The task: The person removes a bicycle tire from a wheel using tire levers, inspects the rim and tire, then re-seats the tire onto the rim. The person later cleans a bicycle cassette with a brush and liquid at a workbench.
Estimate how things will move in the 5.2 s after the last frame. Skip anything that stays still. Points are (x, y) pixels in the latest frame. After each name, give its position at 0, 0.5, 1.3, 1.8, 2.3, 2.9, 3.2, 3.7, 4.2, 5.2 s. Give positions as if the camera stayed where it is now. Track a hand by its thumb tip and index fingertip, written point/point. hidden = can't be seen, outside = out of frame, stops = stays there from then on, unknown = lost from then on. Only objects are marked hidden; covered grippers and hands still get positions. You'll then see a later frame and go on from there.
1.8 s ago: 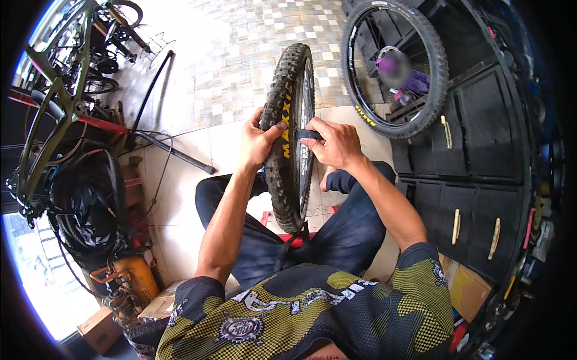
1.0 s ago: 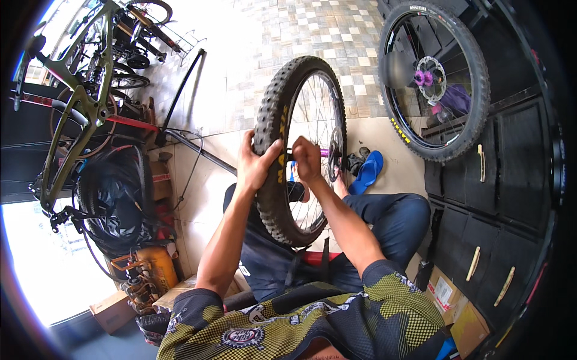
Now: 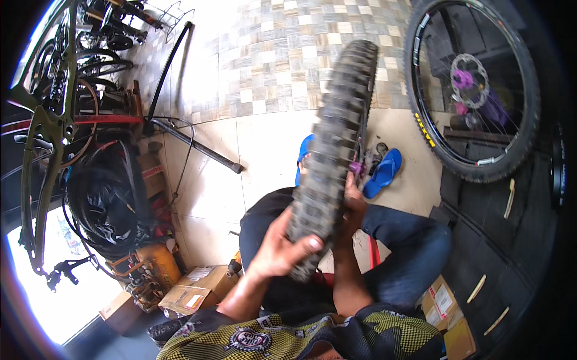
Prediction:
bicycle wheel with knobby Maxxis tire and purple hub: (335, 160) (352, 149) (330, 157) (300, 198) (303, 141) (357, 109) (354, 110) (347, 115) (350, 142) (342, 161)
black tire lever: hidden hidden hidden (255, 179) (277, 129) (328, 100) (333, 100) (336, 95) (340, 174) (355, 217)
left hand: (322, 241)/(319, 208) (346, 249)/(339, 215) (338, 235)/(324, 207) (235, 197)/(228, 175) (270, 142)/(264, 130) (316, 98)/(304, 108) (331, 100)/(319, 116) (351, 117)/(336, 140) (337, 194)/(327, 193) (314, 196)/(307, 186)
right hand: (330, 209)/(335, 201) (392, 219)/(391, 209) (352, 190)/(348, 172) (263, 162)/(261, 169) (281, 113)/(280, 125) (342, 120)/(349, 138) (343, 104)/(355, 125) (368, 120)/(379, 137) (312, 125)/(324, 126) (347, 150)/(352, 159)

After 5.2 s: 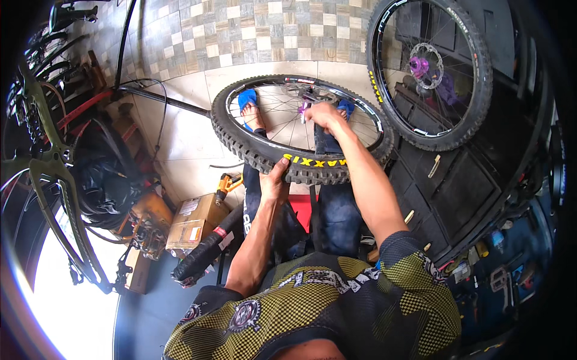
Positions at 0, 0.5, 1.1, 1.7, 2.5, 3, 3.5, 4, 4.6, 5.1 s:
bicycle wheel with knobby Maxxis tire and purple hub: (303, 128) (301, 136) (307, 142) (301, 153) (299, 148) (305, 145) (304, 143) (297, 144) (298, 148) (298, 151)
black tire lever: (311, 163) (315, 168) (306, 172) (296, 169) (283, 157) (303, 151) (300, 149) (295, 158) (293, 160) (295, 163)
left hand: (286, 159)/(280, 150) (284, 184)/(284, 183) (303, 207)/(302, 184) (308, 189)/(297, 185) (303, 167)/(293, 174) (305, 162)/(292, 171) (297, 153)/(285, 164) (292, 154)/(282, 161) (292, 156)/(278, 168) (292, 163)/(282, 169)
right hand: (306, 114)/(310, 119) (302, 135)/(307, 144) (295, 144)/(305, 161) (284, 144)/(292, 160) (281, 143)/(285, 156) (311, 164)/(315, 169) (302, 157)/(307, 169) (300, 162)/(303, 166) (295, 161)/(300, 165) (298, 164)/(305, 174)

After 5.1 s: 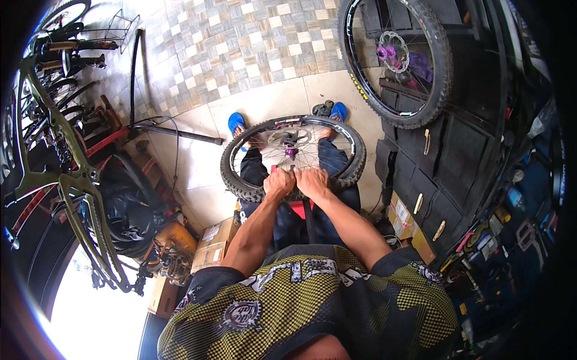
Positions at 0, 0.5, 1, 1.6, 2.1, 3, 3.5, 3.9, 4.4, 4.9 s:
left hand: (290, 170)/(282, 178) (289, 171)/(282, 177) (291, 163)/(284, 170) (287, 168)/(281, 181) (288, 171)/(280, 183) (287, 167)/(280, 181) (278, 176)/(272, 186) (295, 174)/(284, 181) (297, 164)/(288, 171) (296, 155)/(287, 162)
right hand: (294, 168)/(303, 178) (294, 172)/(301, 178) (294, 163)/(301, 169) (291, 173)/(302, 181) (292, 178)/(298, 181) (292, 174)/(299, 178) (297, 176)/(309, 186) (301, 176)/(305, 180) (302, 165)/(306, 169) (299, 155)/(307, 157)

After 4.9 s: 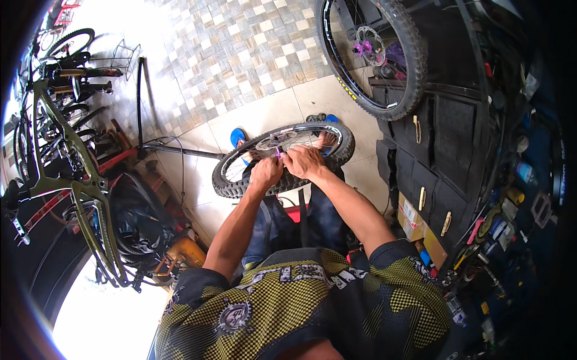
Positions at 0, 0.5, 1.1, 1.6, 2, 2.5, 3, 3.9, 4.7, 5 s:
bicycle wheel with knobby Maxxis tire and purple hub: (283, 157) (277, 158) (282, 160) (282, 157) (271, 153) (283, 160) (278, 161) (251, 123) (243, 113) (228, 118)
left hand: (281, 158)/(275, 166) (273, 163)/(266, 169) (289, 170)/(285, 177) (282, 163)/(278, 172) (270, 152)/(263, 162) (296, 164)/(288, 176) (292, 180)/(284, 185) (248, 169)/(235, 160) (256, 148)/(251, 140) (214, 117)/(210, 120)
right hand: (283, 156)/(292, 158) (281, 155)/(292, 163) (297, 168)/(301, 171) (289, 152)/(300, 159) (280, 148)/(289, 158) (301, 162)/(308, 167) (319, 166)/(327, 165) (300, 75)/(293, 72) (257, 52)/(258, 54) (221, 57)/(210, 66)

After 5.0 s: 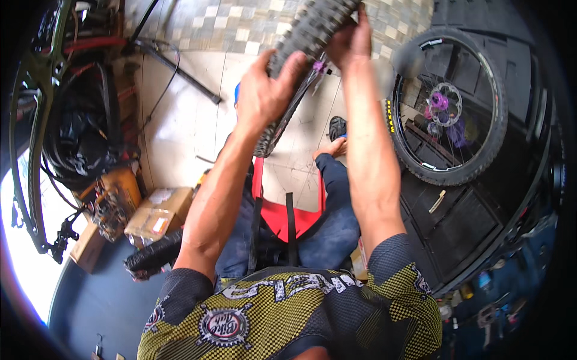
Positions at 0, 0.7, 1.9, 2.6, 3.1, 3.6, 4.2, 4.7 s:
bicycle wheel with knobby Maxxis tire and purple hub: (305, 72) (317, 123) (286, 133) (286, 135) (275, 150) (278, 139) (278, 158) (287, 130)
left hand: (302, 60)/(273, 56) (295, 104)/(297, 94) (262, 103)/(291, 101) (290, 163)/(281, 152) (251, 110)/(270, 103) (283, 178)/(275, 159) (266, 108)/(287, 112) (291, 181)/(279, 156)
right hand: (356, 0)/outside (357, 102)/(337, 94) (312, 150)/(286, 146) (309, 137)/(297, 135) (301, 155)/(279, 154) (302, 139)/(291, 132) (310, 160)/(296, 161) (324, 94)/(318, 96)

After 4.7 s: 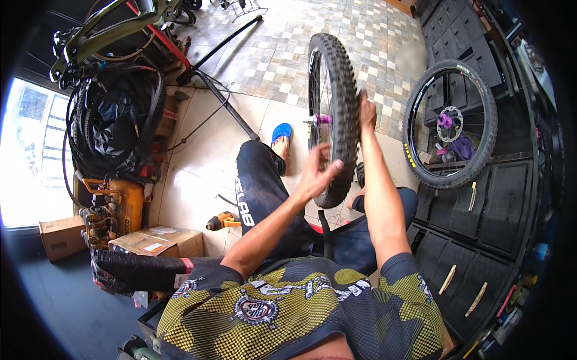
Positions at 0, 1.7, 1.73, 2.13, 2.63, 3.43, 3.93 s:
bicycle wheel with knobby Maxxis tire and purple hub: (332, 120) (345, 138) (342, 134) (334, 131) (341, 141) (331, 128) (335, 128)
left hand: (338, 157)/(325, 141) (373, 155)/(353, 141) (371, 154)/(351, 139) (349, 120)/(328, 110) (350, 103)/(340, 105) (324, 66)/(322, 75) (333, 158)/(333, 150)
right hand: (360, 89)/(352, 106) (387, 121)/(370, 134) (385, 120)/(370, 133) (361, 131)/(339, 132) (359, 138)/(345, 145) (339, 155)/(319, 159) (371, 105)/(354, 101)

